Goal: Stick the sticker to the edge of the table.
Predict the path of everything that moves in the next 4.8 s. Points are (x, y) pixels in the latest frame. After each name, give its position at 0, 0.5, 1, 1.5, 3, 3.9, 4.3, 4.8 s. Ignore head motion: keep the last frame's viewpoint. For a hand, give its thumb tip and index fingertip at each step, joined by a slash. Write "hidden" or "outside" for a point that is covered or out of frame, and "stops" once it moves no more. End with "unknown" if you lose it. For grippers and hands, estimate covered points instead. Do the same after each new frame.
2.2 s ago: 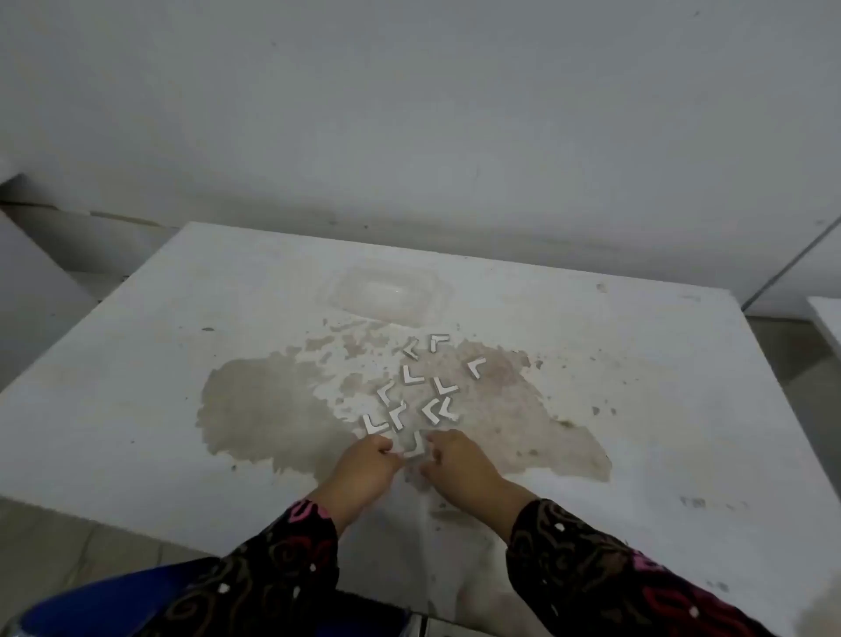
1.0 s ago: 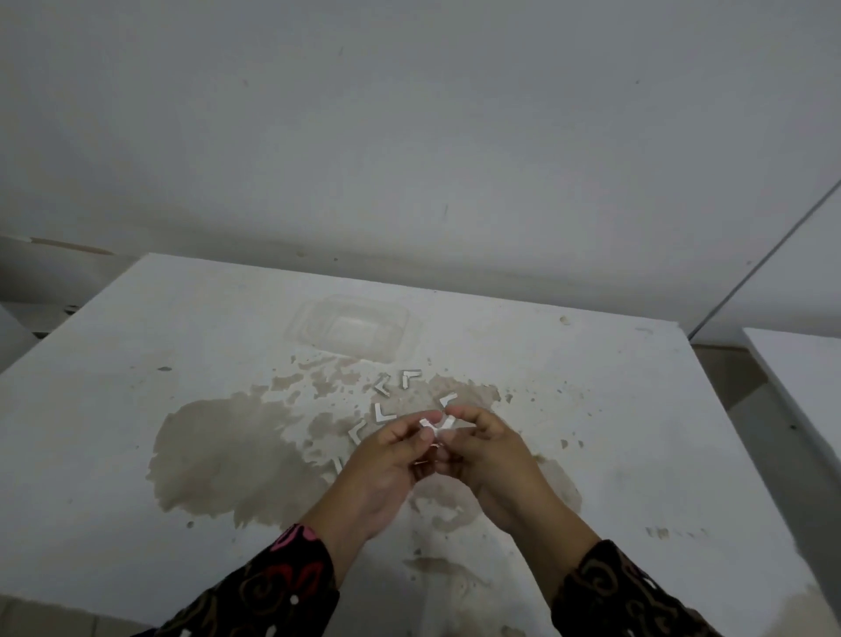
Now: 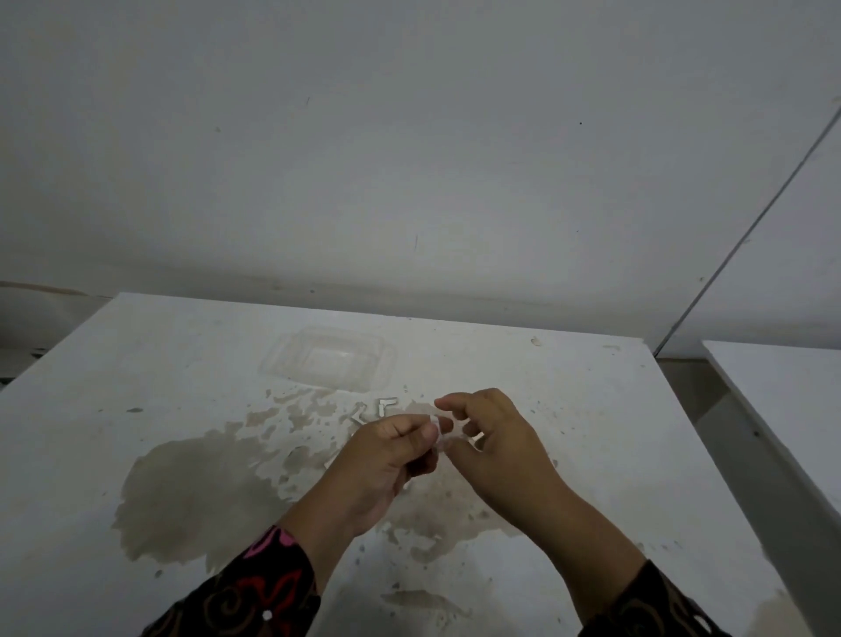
clear L-shaped corner guard sticker: (435, 431) (446, 444) (437, 437) (395, 464) outside outside outside outside
white adhesive backing strip: hidden hidden (462, 431) (432, 486) outside hidden hidden hidden
left hand: (437, 424)/(452, 425) (449, 434)/(461, 441) (440, 429)/(454, 433) (387, 454)/(398, 454) outside outside outside outside
right hand: (441, 425)/(431, 394) (443, 422)/(444, 431) (464, 418)/(462, 427) (447, 475)/(443, 473) outside outside outside outside

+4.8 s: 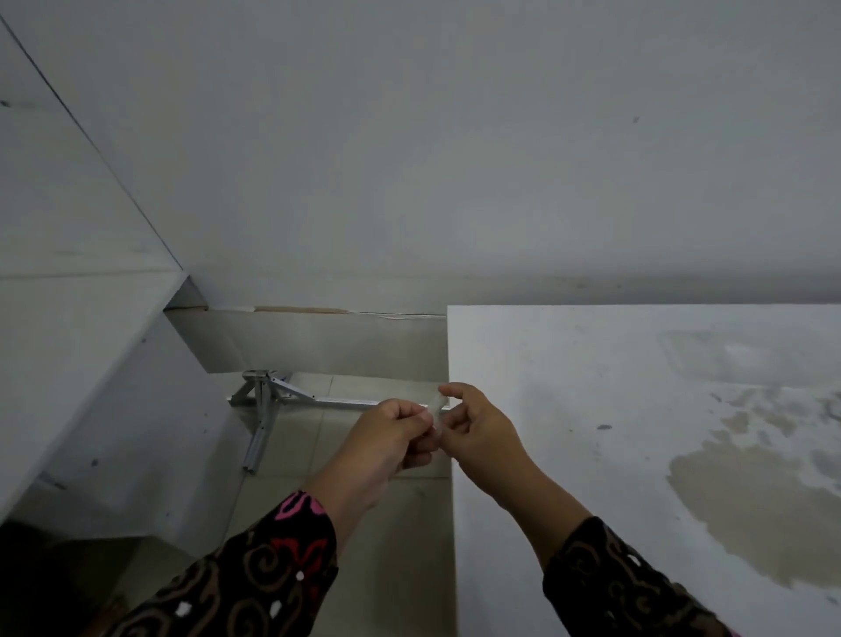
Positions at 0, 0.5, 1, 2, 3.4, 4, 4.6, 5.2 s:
clear L-shaped corner guard sticker: (438, 414) (426, 384) (443, 338) (452, 312) stops
left hand: (427, 415)/(432, 418) (420, 389)/(424, 383) (438, 342)/(442, 340) (445, 313)/(451, 308) (449, 306)/(454, 306) (451, 309)/(461, 316) stops
right hand: (427, 419)/(435, 386) (419, 389)/(431, 363) (444, 344)/(449, 329) (445, 305)/(458, 299) (453, 309)/(460, 305) (462, 309)/(463, 302) (458, 303)/(461, 308) (467, 306)/(458, 305)

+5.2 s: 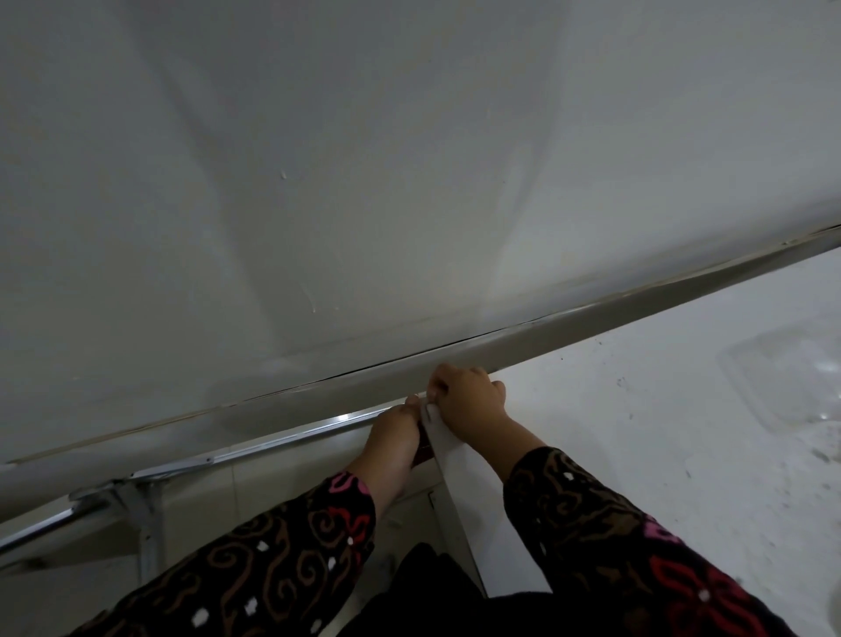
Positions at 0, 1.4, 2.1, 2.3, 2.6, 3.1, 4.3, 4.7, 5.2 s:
left hand: (418, 400)/(438, 413) (425, 404)/(442, 410) (416, 405)/(438, 410) (412, 393)/(434, 409) (416, 395)/(434, 410) (414, 395)/(432, 408) (424, 415)/(425, 391) (423, 418)/(423, 391) (421, 397)/(427, 402)
right hand: (446, 387)/(432, 391) (443, 416)/(443, 410) (436, 452)/(423, 415) (435, 450)/(427, 415) (433, 448)/(429, 423) (428, 430)/(440, 402) (425, 431)/(438, 402) (424, 429)/(438, 402) (429, 448)/(429, 411)

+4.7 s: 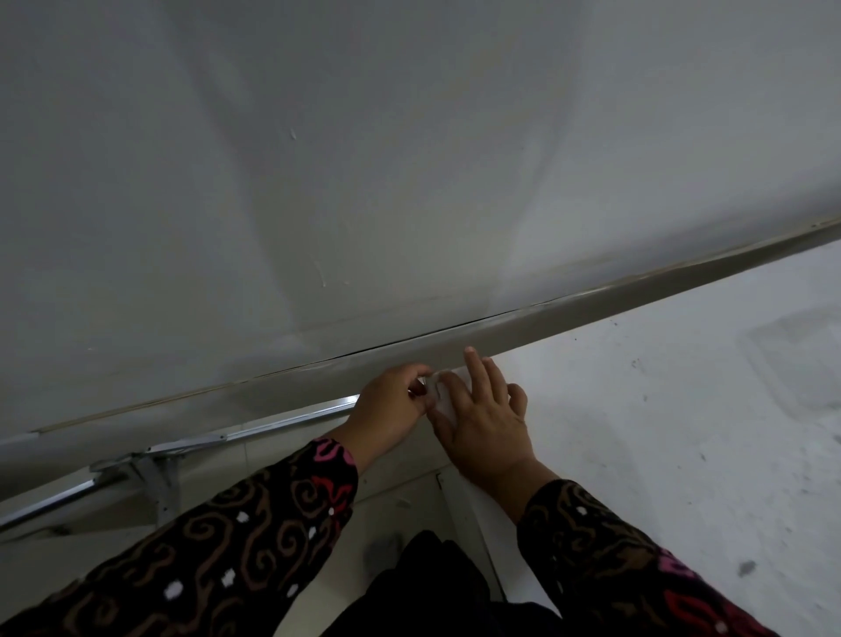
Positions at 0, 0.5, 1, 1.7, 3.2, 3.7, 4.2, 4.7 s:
left hand: (433, 395)/(433, 369) (431, 374)/(437, 380) (436, 363)/(437, 389) (435, 370)/(438, 396) (436, 392)/(435, 372) (436, 394)/(434, 367) (512, 477)/(492, 427) outside/(675, 605)
right hand: (434, 406)/(448, 380) (438, 425)/(438, 388) (436, 412)/(446, 381) (436, 412)/(449, 378) (438, 422)/(441, 390) (438, 419)/(442, 390) (529, 516)/(530, 468) outside

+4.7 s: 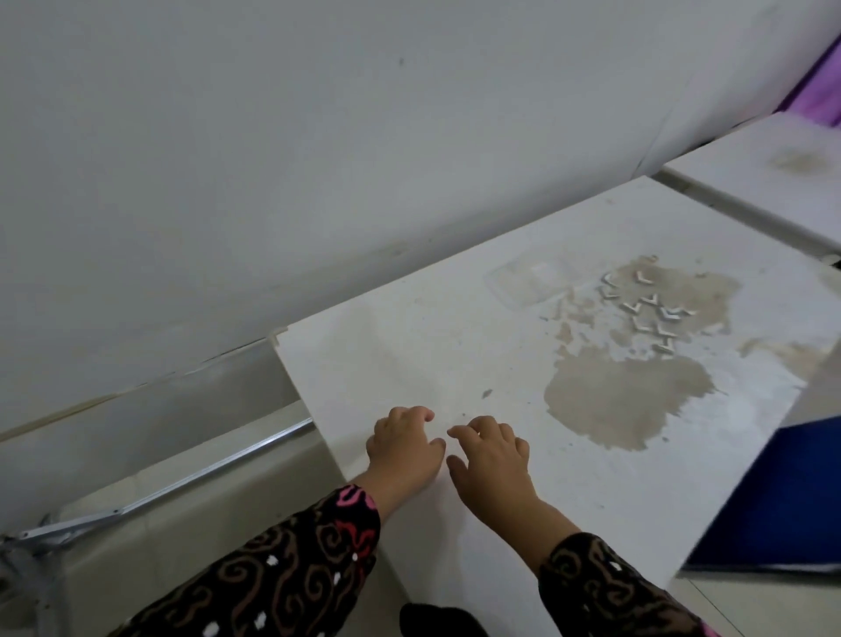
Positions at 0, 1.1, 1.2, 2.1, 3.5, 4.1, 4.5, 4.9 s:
clear L-shaped corner guard sticker: (664, 349) (664, 349) (664, 349) (664, 349) (697, 321) (741, 290) (769, 277) (764, 289)
left hand: (440, 432)/(428, 407) (657, 462)/(632, 441) (679, 458)/(654, 436) (693, 379)/(673, 367) (728, 315)/(729, 314) (781, 284)/(774, 276) (796, 278)/(803, 269) (805, 279)/(811, 270)
right hand: (449, 446)/(447, 418) (682, 476)/(660, 447) (704, 465)/(683, 438) (698, 380)/(680, 371) (731, 311)/(726, 312) (799, 298)/(780, 268) (829, 265)/outside (816, 277)/(816, 253)

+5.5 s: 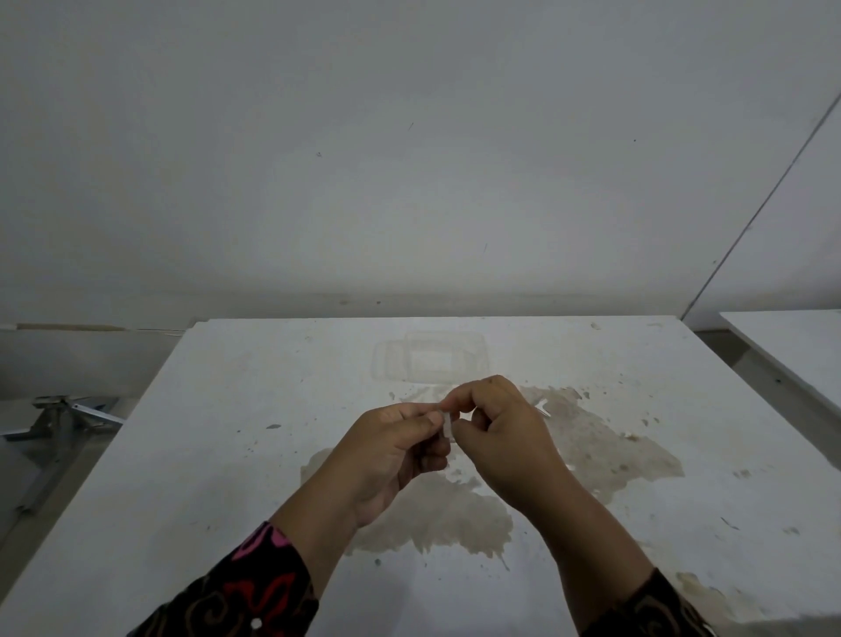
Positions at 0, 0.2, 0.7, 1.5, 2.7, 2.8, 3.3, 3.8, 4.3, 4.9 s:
clear L-shaped corner guard sticker: (447, 426) (446, 428) (415, 437) (408, 448) (54, 547) (21, 576) outside outside outside outside
white adhesive backing strip: hidden (455, 439) (483, 451) hidden (427, 478) (427, 478) (427, 478) hidden hidden hidden
left hand: (437, 415)/(459, 419) (441, 415)/(457, 422) (415, 423)/(422, 424) (406, 436)/(413, 442) (66, 551)/(66, 555) (33, 581)/(30, 585) outside outside outside outside
right hand: (447, 412)/(443, 414) (451, 415)/(450, 420) (491, 421)/(476, 413) (410, 453)/(398, 438) (89, 557)/(83, 549) (50, 588)/(57, 574) outside outside outside outside

